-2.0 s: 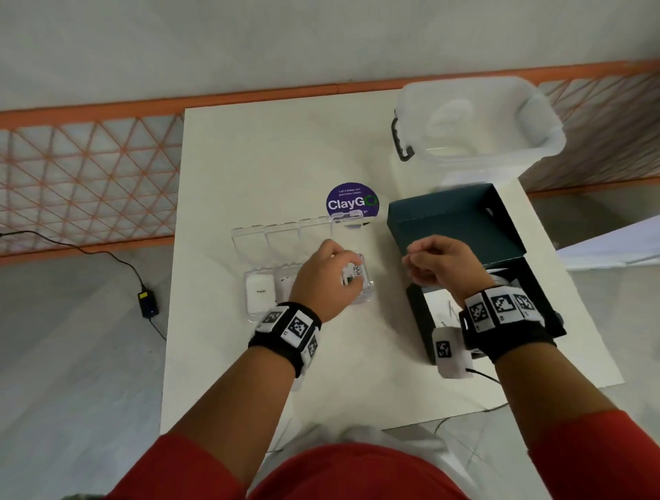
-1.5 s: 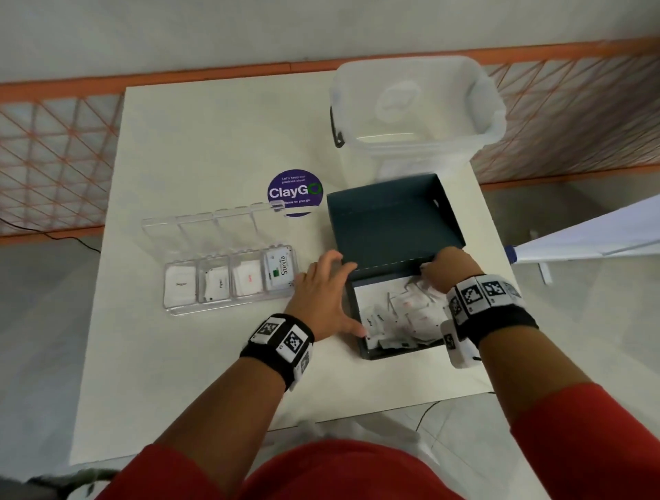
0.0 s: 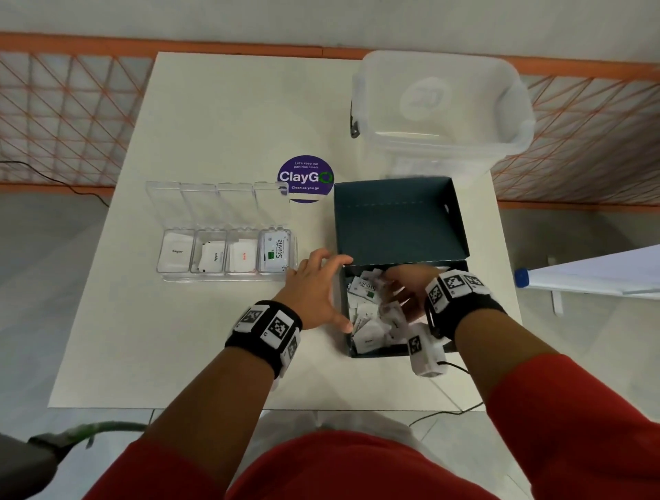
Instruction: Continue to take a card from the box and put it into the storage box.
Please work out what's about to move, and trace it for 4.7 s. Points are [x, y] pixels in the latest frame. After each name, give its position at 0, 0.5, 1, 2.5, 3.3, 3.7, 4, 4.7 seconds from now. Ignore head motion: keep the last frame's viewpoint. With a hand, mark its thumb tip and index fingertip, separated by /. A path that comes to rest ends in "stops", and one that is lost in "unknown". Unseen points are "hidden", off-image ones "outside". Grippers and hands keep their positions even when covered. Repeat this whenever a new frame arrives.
bunch of white paper packets: [379, 318] [371, 319] [390, 312] [317, 266] [201, 238] [201, 249] [214, 251] [310, 234]
white Stevia packet: hidden hidden hidden hidden hidden [174, 218] [176, 214] [261, 235]
white Stevia packet: hidden hidden hidden hidden hidden [213, 221] [222, 221] [317, 205]
left hand: [352, 329]/[348, 259] [356, 329]/[349, 261] [355, 328]/[349, 260] [336, 288]/[316, 222] [218, 263]/[216, 207] [194, 229]/[188, 213] [197, 228]/[200, 203] [260, 247]/[264, 233]
right hand: [378, 282]/[382, 296] [350, 300]/[359, 299] [395, 318]/[397, 312] [300, 262]/[293, 255] [207, 232]/[199, 208] [202, 241]/[210, 216] [223, 236]/[224, 216] [310, 217]/[320, 200]

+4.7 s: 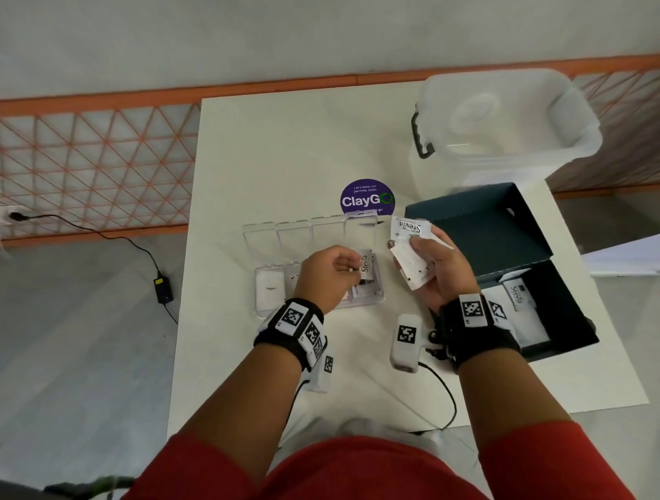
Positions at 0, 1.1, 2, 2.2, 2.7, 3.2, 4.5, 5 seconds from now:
bunch of white paper packets: [415, 258] [385, 274] [391, 272] [416, 263] [418, 266] [415, 266] [353, 280] [352, 282]
white Stevia packet: [365, 265] hidden [367, 281] [367, 281] hidden hidden hidden hidden
white Stevia packet: [410, 229] [371, 250] [353, 245] [359, 261] [368, 272] hidden hidden hidden
white pepper packet: hidden hidden hidden [396, 241] [400, 244] [397, 244] [323, 256] [303, 283]
left hand: [358, 275]/[360, 261] [366, 247]/[356, 239] [341, 232]/[338, 227] [345, 249]/[355, 244] [370, 277]/[371, 258] [372, 275]/[371, 267] [315, 256]/[317, 245] [301, 283]/[303, 273]
right hand: [409, 241]/[409, 223] [375, 261]/[374, 241] [380, 264]/[379, 243] [405, 252]/[407, 231] [408, 252]/[411, 233] [405, 252]/[407, 233] [337, 273]/[336, 251] [343, 270]/[341, 252]

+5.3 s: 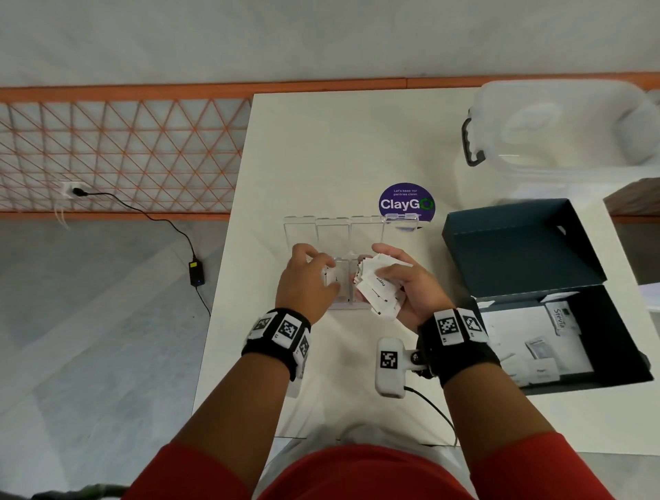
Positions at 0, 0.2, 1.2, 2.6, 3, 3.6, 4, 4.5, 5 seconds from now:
bunch of white paper packets: [379, 285] [377, 284] [391, 275] [385, 275] [391, 274] [386, 269] [378, 271] [391, 271] [393, 275]
white pepper packet: hidden [342, 262] [335, 280] [336, 292] hidden hidden hidden hidden hidden
white pepper packet: hidden hidden hidden [337, 263] [338, 280] [339, 294] hidden hidden hidden
white salt packet with red print: hidden hidden [391, 301] [387, 302] [394, 300] [388, 301] [369, 329] stops
white pepper packet: hidden hidden hidden hidden hidden [369, 263] [359, 271] [342, 274] [341, 275]
left hand: [337, 284]/[332, 267] [353, 264]/[346, 255] [326, 268]/[333, 267] [335, 262]/[333, 246] [328, 266]/[332, 262] [365, 260]/[360, 245] [350, 273]/[346, 267] [333, 270]/[339, 265] [344, 284]/[346, 281]
right hand: [376, 276]/[372, 251] [369, 273]/[370, 248] [381, 269]/[387, 247] [376, 268]/[381, 254] [383, 266]/[390, 251] [370, 270]/[379, 252] [364, 267]/[374, 250] [376, 263]/[385, 249] [378, 266]/[387, 253]

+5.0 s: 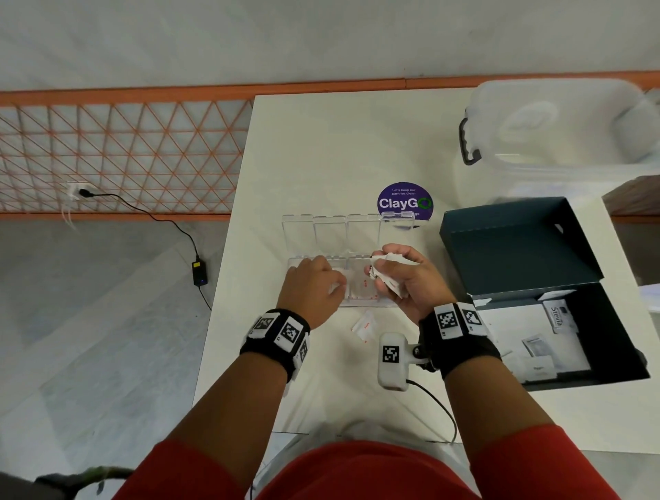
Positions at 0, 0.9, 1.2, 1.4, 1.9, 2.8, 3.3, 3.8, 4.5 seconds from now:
bunch of white paper packets: [389, 272] [404, 280] [400, 278] [399, 276] [406, 280] [399, 279] [392, 283] [387, 283] [384, 284]
white salt packet with red print: [365, 327] [370, 324] [365, 319] [360, 291] [366, 267] [364, 284] hidden hidden hidden
white pepper packet: hidden hidden hidden hidden hidden hidden hidden [370, 270] [336, 272]
left hand: [341, 282]/[344, 279] [369, 328]/[360, 316] [359, 327]/[369, 313] [363, 293]/[371, 284] [363, 265]/[364, 250] [358, 298]/[365, 294] [360, 296]/[364, 291] [376, 273]/[366, 260] [327, 262]/[332, 257]
right hand: [375, 264]/[383, 250] [389, 272]/[399, 259] [384, 271]/[395, 257] [384, 269]/[394, 256] [394, 271]/[403, 258] [386, 269]/[394, 255] [390, 275]/[386, 260] [374, 275]/[379, 261] [373, 280]/[375, 261]

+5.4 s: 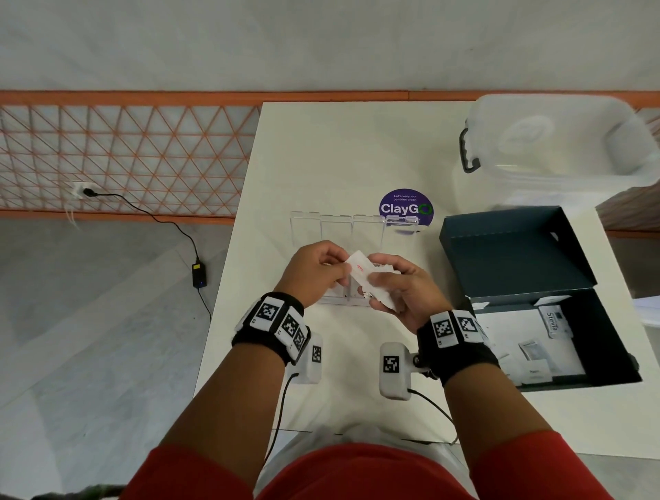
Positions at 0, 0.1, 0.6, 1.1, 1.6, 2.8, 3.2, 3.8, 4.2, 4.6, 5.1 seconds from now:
bunch of white paper packets: [377, 285] [382, 286] [405, 281] [412, 295] [409, 292] [383, 282] [388, 286] [386, 285] [376, 291] [363, 301] [383, 293]
white salt packet with red print: [360, 267] [356, 263] [358, 271] [367, 280] [367, 280] hidden hidden hidden hidden hidden hidden
white pepper packet: hidden hidden hidden hidden hidden [356, 269] [336, 280] [342, 286] hidden hidden hidden
white pepper packet: hidden hidden hidden hidden hidden hidden [378, 278] [375, 276] [358, 270] [342, 272] [335, 281]
left hand: [346, 267]/[348, 263] [339, 264]/[342, 259] [346, 266]/[349, 261] [300, 250]/[287, 246] [295, 252]/[286, 257] [344, 271]/[354, 260] [327, 274]/[325, 274] [346, 260]/[344, 266] [347, 257]/[345, 249] [338, 251]/[336, 248] [333, 254]/[334, 256]
right hand: [366, 280]/[367, 262] [369, 279]/[370, 260] [397, 271]/[398, 255] [399, 289]/[403, 280] [401, 282]/[407, 270] [374, 266]/[378, 257] [377, 264]/[382, 256] [382, 270]/[377, 256] [365, 282]/[366, 266] [348, 291]/[347, 275] [377, 285]/[373, 271]

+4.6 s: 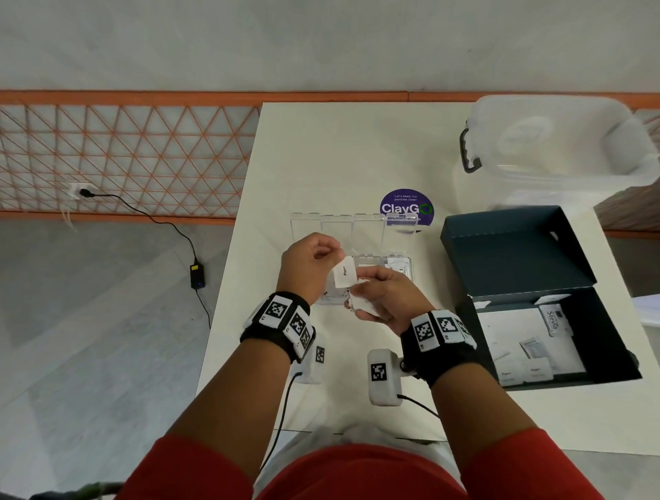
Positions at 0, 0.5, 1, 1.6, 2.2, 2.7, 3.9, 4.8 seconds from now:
bunch of white paper packets: [366, 301] [385, 293] [377, 289] [374, 283] [405, 275] [403, 276] [403, 273] [382, 285]
left hand: [341, 251]/[338, 248] [336, 253]/[336, 256] [358, 265]/[355, 263] [355, 276]/[364, 255] [366, 273]/[369, 261] [363, 263]/[365, 255] [358, 270]/[364, 261] [365, 265]/[363, 248]
right hand: [351, 291]/[349, 275] [380, 285]/[375, 270] [367, 277]/[366, 264] [365, 268]/[370, 258] [396, 258]/[402, 251] [399, 258]/[393, 251] [393, 257]/[396, 249] [375, 276]/[378, 261]

